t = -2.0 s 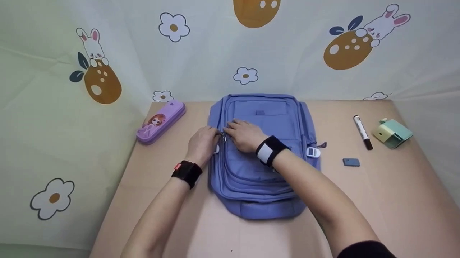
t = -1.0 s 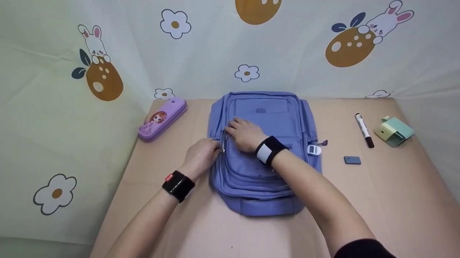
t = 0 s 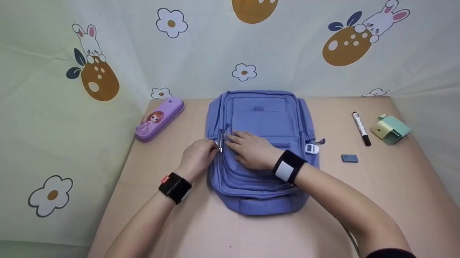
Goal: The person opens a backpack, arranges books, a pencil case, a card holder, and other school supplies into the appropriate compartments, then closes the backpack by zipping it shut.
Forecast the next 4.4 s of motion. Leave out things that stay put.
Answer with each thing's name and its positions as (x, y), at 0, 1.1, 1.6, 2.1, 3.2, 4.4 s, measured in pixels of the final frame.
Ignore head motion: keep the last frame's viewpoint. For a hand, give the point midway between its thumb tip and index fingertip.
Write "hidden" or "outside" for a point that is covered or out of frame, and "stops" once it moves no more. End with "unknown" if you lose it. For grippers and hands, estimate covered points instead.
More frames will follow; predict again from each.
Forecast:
left hand: (216, 152) (215, 158) (215, 169) (216, 168) (215, 177) (215, 180)
right hand: (227, 151) (226, 155) (226, 154) (239, 176) (251, 185) (272, 192)

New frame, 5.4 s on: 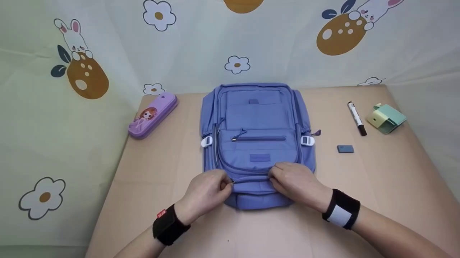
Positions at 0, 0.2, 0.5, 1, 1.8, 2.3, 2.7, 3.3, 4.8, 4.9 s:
left hand: (225, 187) (225, 188) (225, 187) (224, 186) (246, 185) (254, 184) (253, 183) (272, 185) (247, 180) (246, 181)
right hand: (268, 180) (268, 181) (276, 178) (284, 181) (284, 176) (285, 177) (292, 173) (292, 171) (279, 181) (268, 190)

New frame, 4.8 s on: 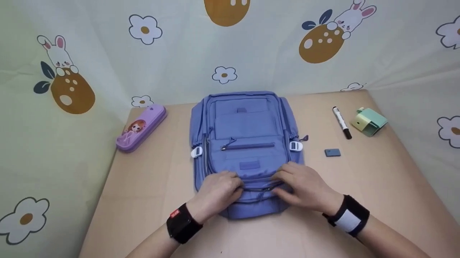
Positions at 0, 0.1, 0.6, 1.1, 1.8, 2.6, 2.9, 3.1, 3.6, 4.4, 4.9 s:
left hand: (238, 189) (237, 189) (237, 189) (237, 189) (239, 191) (268, 186) (268, 185) (267, 186) (274, 184) stops
right hand: (269, 188) (260, 197) (267, 190) (281, 188) (290, 182) (292, 178) (294, 175) (294, 164) (293, 161) (296, 157) (294, 141)

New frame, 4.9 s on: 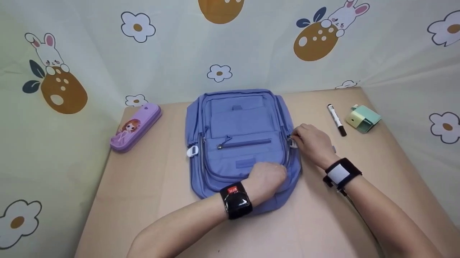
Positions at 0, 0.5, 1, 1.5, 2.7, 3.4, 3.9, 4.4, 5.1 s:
left hand: (273, 180) (273, 181) (271, 182) (273, 173) (211, 142) (206, 129) (194, 124) (133, 132) (132, 140)
right hand: (290, 139) (285, 127) (287, 139) (275, 161) (280, 135) (273, 123) (270, 117) stops

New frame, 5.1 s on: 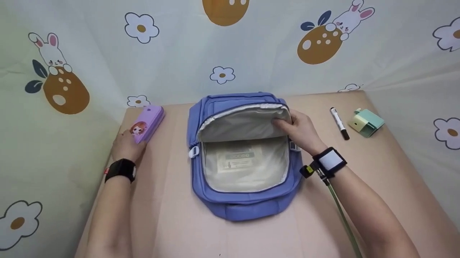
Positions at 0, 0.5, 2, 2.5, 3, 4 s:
purple cartoon pencil case: (144, 126) (158, 106) (245, 144) stops
left hand: (133, 141) (144, 124) (229, 147) (225, 150) (200, 122) (205, 126)
right hand: (272, 121) (272, 120) (272, 116) (273, 113) (273, 116) (323, 111)

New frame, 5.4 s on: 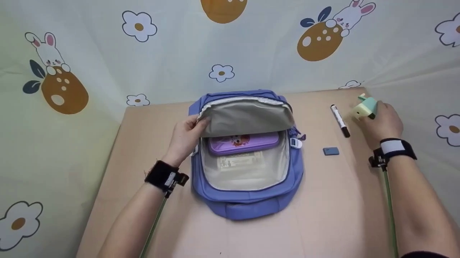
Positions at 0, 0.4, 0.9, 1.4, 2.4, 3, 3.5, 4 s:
mint green crank pencil sharpener: (367, 108) (358, 86) (261, 162) (249, 168) (250, 168) (250, 168) hidden hidden
left hand: (205, 125) (205, 124) (204, 125) (204, 126) (207, 128) (209, 150) (221, 183) (221, 191)
right hand: (366, 112) (358, 93) (264, 163) (247, 172) (285, 121) (288, 148) (285, 174) (281, 186)

